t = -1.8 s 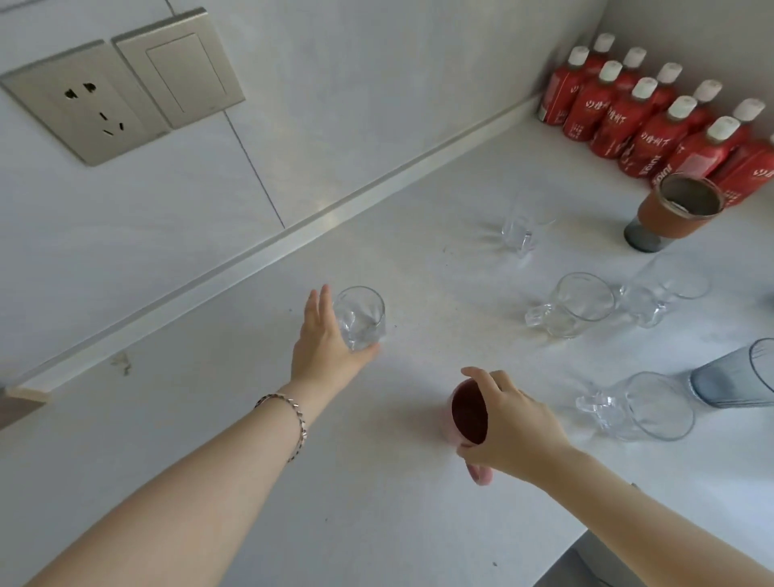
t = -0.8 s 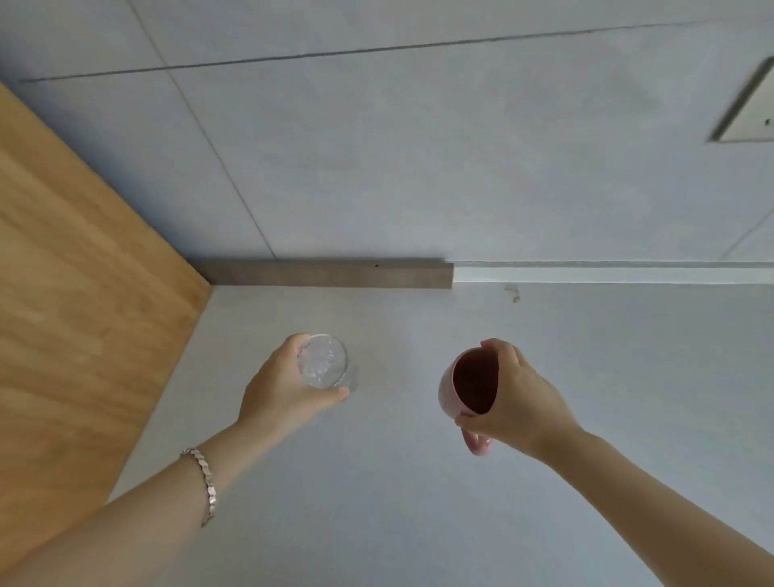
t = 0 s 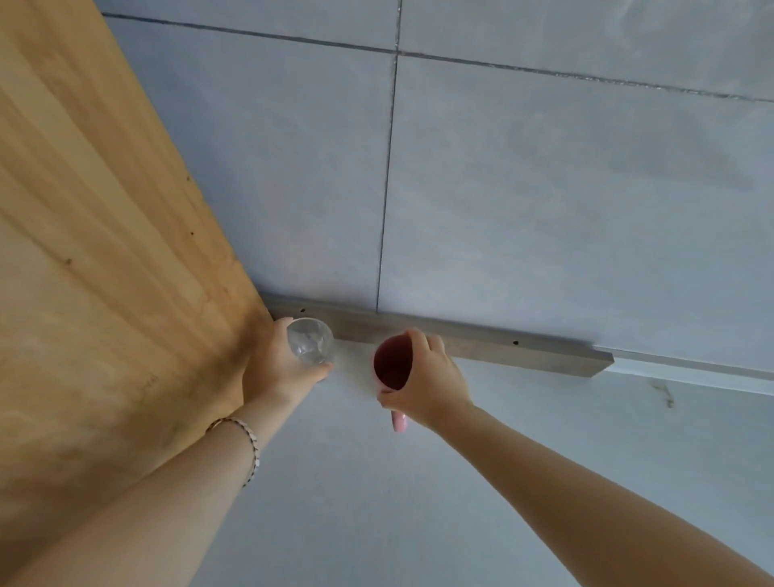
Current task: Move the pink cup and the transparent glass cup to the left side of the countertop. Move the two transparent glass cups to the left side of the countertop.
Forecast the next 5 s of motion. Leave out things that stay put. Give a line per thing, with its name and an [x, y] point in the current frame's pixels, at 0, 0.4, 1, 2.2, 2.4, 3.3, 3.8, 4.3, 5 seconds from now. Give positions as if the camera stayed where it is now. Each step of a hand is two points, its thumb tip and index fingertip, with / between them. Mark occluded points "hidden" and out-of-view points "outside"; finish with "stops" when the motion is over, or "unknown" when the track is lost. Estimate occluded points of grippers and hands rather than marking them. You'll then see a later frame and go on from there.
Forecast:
pink mug: [394, 366] [361, 343] stops
clear glass mug: outside outside outside outside outside outside [463, 449] [434, 367] [436, 358]
clear glass mug: hidden hidden hidden outside outside outside outside [581, 490] [490, 371]
left hand: [329, 366]/[303, 328] [334, 363]/[300, 319] [587, 550]/[599, 570] outside outside outside [495, 508]/[452, 412] [454, 401]/[424, 347] [453, 379]/[426, 316]
right hand: [381, 395]/[403, 332] [339, 368]/[388, 307] outside/[698, 585] outside outside outside outside/[659, 520] [585, 530]/[566, 433] [498, 412]/[496, 330]

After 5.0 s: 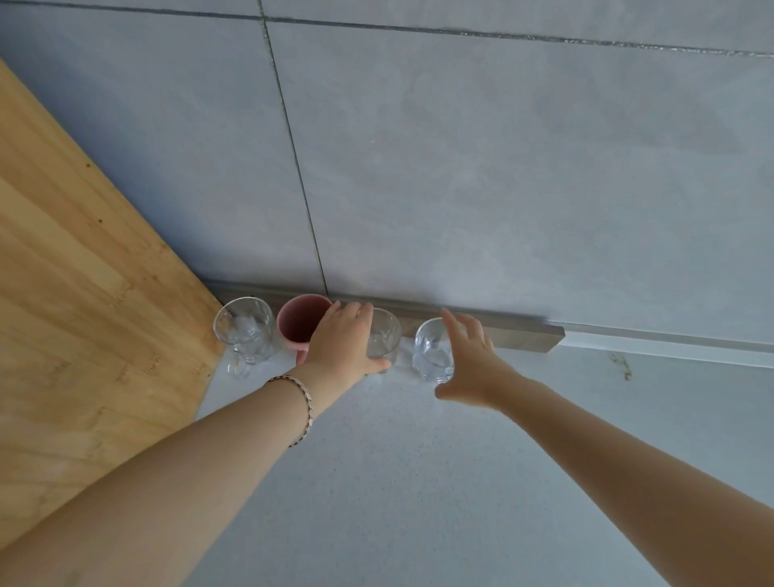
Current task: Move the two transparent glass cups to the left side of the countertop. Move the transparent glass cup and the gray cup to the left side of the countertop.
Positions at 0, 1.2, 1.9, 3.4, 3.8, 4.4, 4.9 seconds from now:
clear glass mug: outside outside outside outside [463, 494] [339, 490] [218, 423]
gray ribbed tumbler: outside outside outside outside [585, 481] [490, 347] [493, 350]
left hand: [394, 357]/[369, 297] outside outside outside [493, 535]/[447, 438] [366, 514]/[328, 430] [247, 443]/[212, 380]
right hand: [439, 388]/[440, 307] outside outside outside [589, 520]/[600, 426] [473, 371]/[519, 316] [463, 499]/[457, 479]

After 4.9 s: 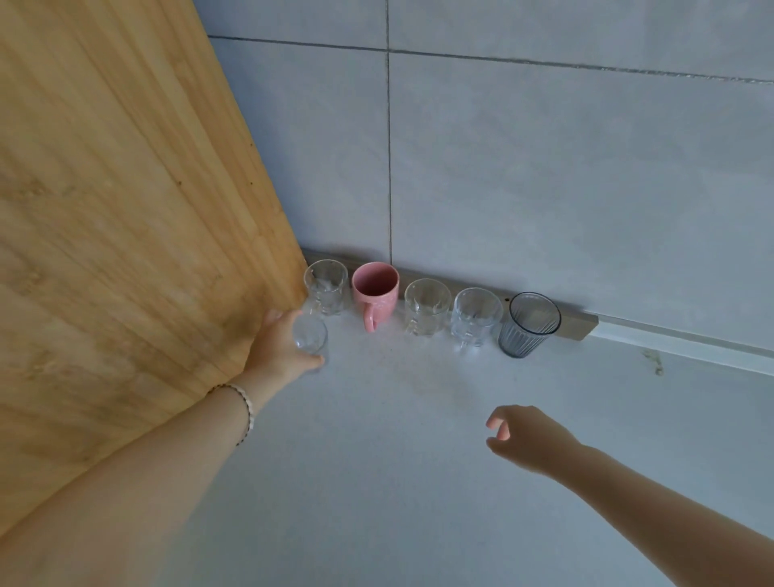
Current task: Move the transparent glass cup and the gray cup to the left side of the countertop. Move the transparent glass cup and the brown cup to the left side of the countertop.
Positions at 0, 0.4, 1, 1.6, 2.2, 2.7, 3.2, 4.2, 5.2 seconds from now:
clear glass mug: [310, 336] [298, 337] [293, 343] stops
clear glass mug: outside outside outside outside outside outside outside [366, 384] [348, 354]
brown cup with orange sleeve: outside outside outside outside outside outside outside [587, 533] [416, 363]
left hand: [324, 361]/[302, 313] [309, 360]/[293, 317] [573, 475]/[559, 460] outside outside outside outside [391, 423]/[362, 364] [355, 388]/[356, 375]
right hand: [489, 432]/[485, 421] [482, 444]/[478, 432] [671, 563]/[657, 530] outside outside outside outside [552, 562]/[580, 441] [393, 383]/[433, 319]

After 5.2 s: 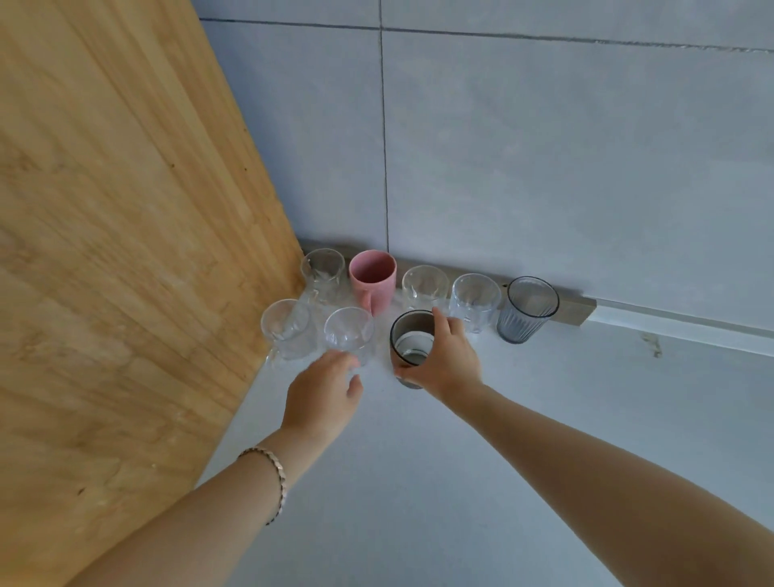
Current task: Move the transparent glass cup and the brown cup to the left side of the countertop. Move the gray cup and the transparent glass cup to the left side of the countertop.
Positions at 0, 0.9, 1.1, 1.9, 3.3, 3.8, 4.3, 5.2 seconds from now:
gray ribbed tumbler: hidden hidden hidden hidden hidden outside outside [376, 464]
clear glass mug: hidden hidden hidden hidden hidden outside outside [461, 365]
left hand: [354, 373]/[355, 361] outside outside unknown
right hand: [393, 368]/[432, 304] outside outside unknown

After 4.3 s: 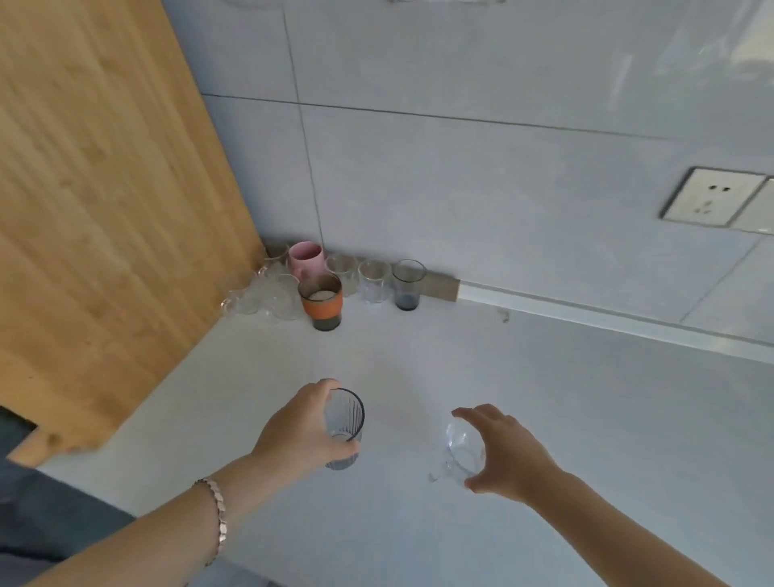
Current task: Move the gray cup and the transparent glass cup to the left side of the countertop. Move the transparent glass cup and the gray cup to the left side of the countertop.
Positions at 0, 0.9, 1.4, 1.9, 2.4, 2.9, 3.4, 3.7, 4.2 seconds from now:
gray ribbed tumbler: [343, 426] [276, 350] [413, 323] [408, 320] stops
clear glass mug: [463, 449] [356, 313] stops
left hand: [361, 439]/[342, 382] [285, 353]/[279, 316] [416, 334]/[414, 301] [414, 326]/[408, 301] [599, 506]/[585, 505] outside unknown
right hand: [465, 477]/[449, 405] [360, 330]/[360, 286] [451, 392]/[450, 387] [497, 441]/[494, 435] outside unknown

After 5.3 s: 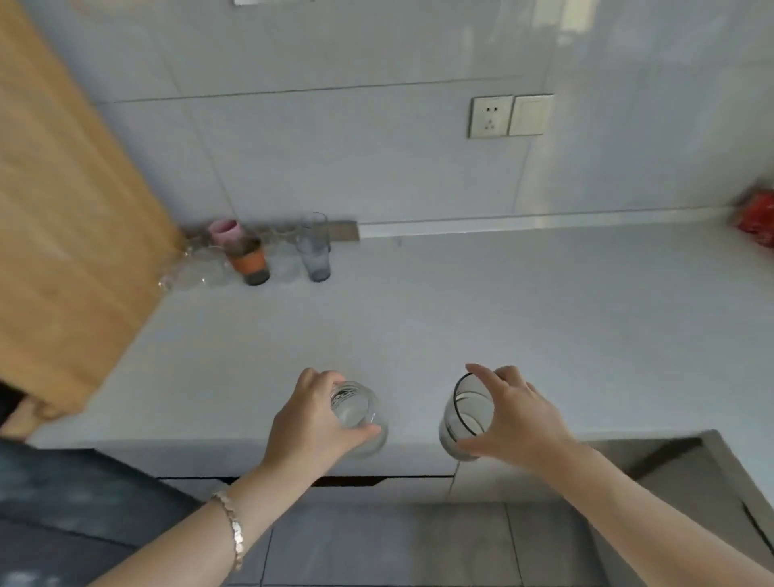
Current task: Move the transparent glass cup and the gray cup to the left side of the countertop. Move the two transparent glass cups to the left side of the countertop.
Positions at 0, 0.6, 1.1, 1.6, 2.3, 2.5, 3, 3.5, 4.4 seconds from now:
clear glass mug with printed base: [356, 415] [168, 330] [152, 287] [151, 297] [145, 292] [145, 292] hidden hidden hidden
wide smoky gray glass cup: [468, 418] [269, 310] [218, 295] [181, 292] [170, 285] [170, 285] hidden hidden hidden
left hand: [382, 427]/[349, 383] [182, 319]/[151, 310] [161, 283]/[138, 281] [159, 299]/[138, 283] [149, 289]/[145, 265] [217, 296]/[230, 290] [529, 419]/[524, 416] outside outside
right hand: [452, 435]/[461, 356] [261, 324]/[263, 279] [211, 314]/[219, 274] [174, 311]/[190, 273] [198, 317]/[220, 301] [247, 320]/[262, 315] [643, 522]/[662, 523] outside unknown

